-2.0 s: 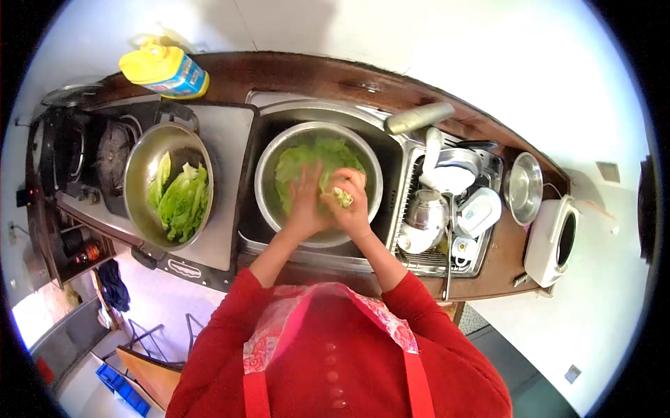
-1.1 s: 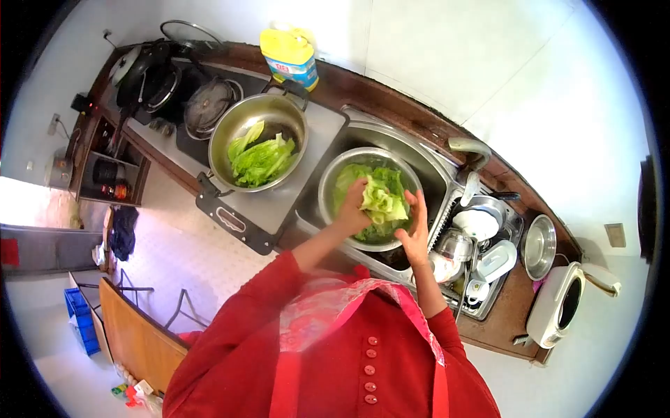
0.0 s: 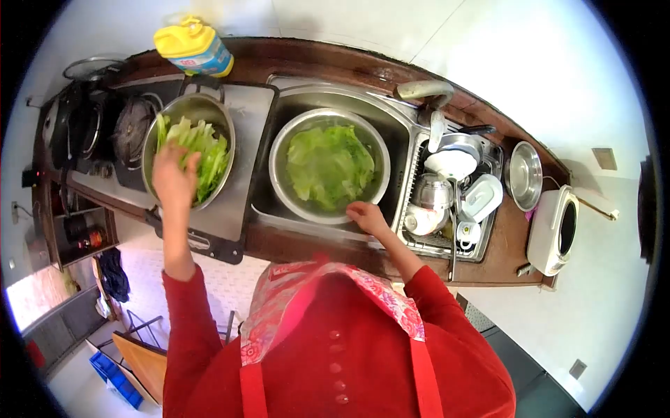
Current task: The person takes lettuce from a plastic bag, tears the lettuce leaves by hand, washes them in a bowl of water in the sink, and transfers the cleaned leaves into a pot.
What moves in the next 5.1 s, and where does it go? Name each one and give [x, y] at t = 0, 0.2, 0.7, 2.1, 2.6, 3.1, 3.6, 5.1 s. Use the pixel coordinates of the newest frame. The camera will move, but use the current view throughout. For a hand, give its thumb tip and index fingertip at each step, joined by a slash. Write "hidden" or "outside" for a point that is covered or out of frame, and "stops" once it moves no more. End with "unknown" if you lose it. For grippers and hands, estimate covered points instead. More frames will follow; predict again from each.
left hand: [195, 155]/[185, 151] [291, 176]/[289, 171] [311, 174]/[306, 160] [317, 164]/[312, 157] [306, 169]/[302, 157] [334, 163]/[330, 145] [309, 152]/[305, 148] [321, 170]/[319, 162]
right hand: [348, 213]/[350, 208] [350, 172]/[354, 169] [340, 173]/[347, 170] [338, 166]/[335, 149] [344, 166]/[350, 162] [345, 177]/[349, 168] [343, 178]/[341, 166] [340, 159]/[340, 155]

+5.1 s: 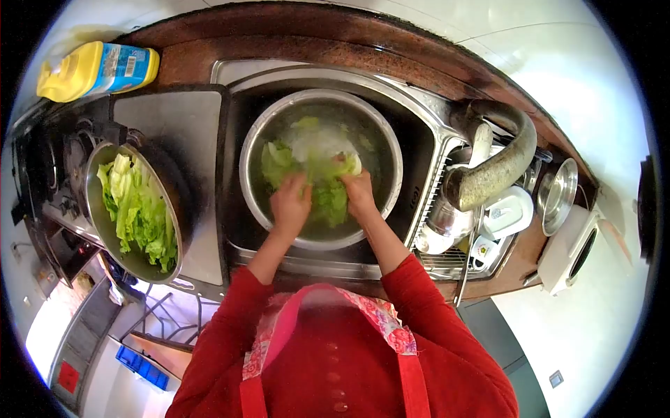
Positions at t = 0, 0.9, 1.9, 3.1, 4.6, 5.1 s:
bunch of green lettuce leaves: [320, 182] [322, 172] [335, 185] [337, 181] [329, 154] [331, 178]
left hand: [309, 188]/[305, 176] [301, 148]/[281, 141] [328, 185]/[324, 177] [317, 176]/[320, 175] [329, 150]/[307, 140] [303, 170]/[296, 162]
right hand: [334, 169]/[334, 160] [344, 154]/[352, 142] [340, 170]/[341, 162] [341, 170]/[339, 157] [342, 148]/[343, 126] [340, 168]/[339, 149]

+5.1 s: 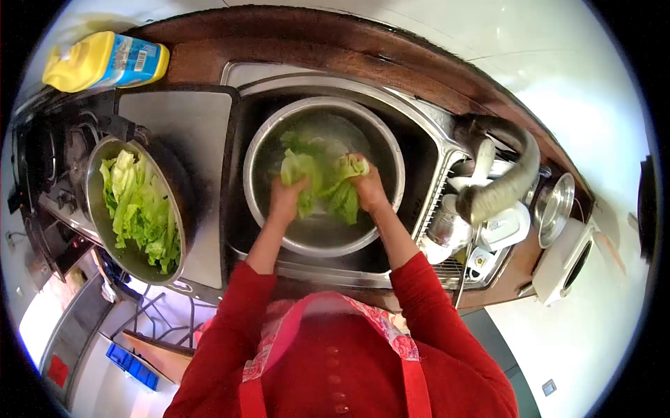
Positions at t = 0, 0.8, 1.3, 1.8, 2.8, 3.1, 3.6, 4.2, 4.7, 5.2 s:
bunch of green lettuce leaves: [335, 186] [354, 208] [335, 170] [333, 212] [363, 242] [369, 219] [376, 203] [346, 179] [333, 176] [351, 263]
left hand: [307, 177]/[300, 169] [350, 219]/[347, 182] [308, 179]/[298, 167] [304, 209]/[302, 192] [346, 244]/[340, 220] [314, 230]/[311, 207] [295, 201]/[302, 191] [308, 183]/[314, 171] [294, 191]/[292, 171] [361, 307]/[345, 239]
right hand: [344, 176]/[343, 158] [346, 193]/[346, 176] [345, 172]/[350, 160] [330, 217]/[333, 188] [363, 226]/[364, 209] [374, 207]/[383, 188] [379, 192]/[385, 179] [351, 167]/[355, 153] [333, 177]/[331, 152] [343, 253]/[350, 228]

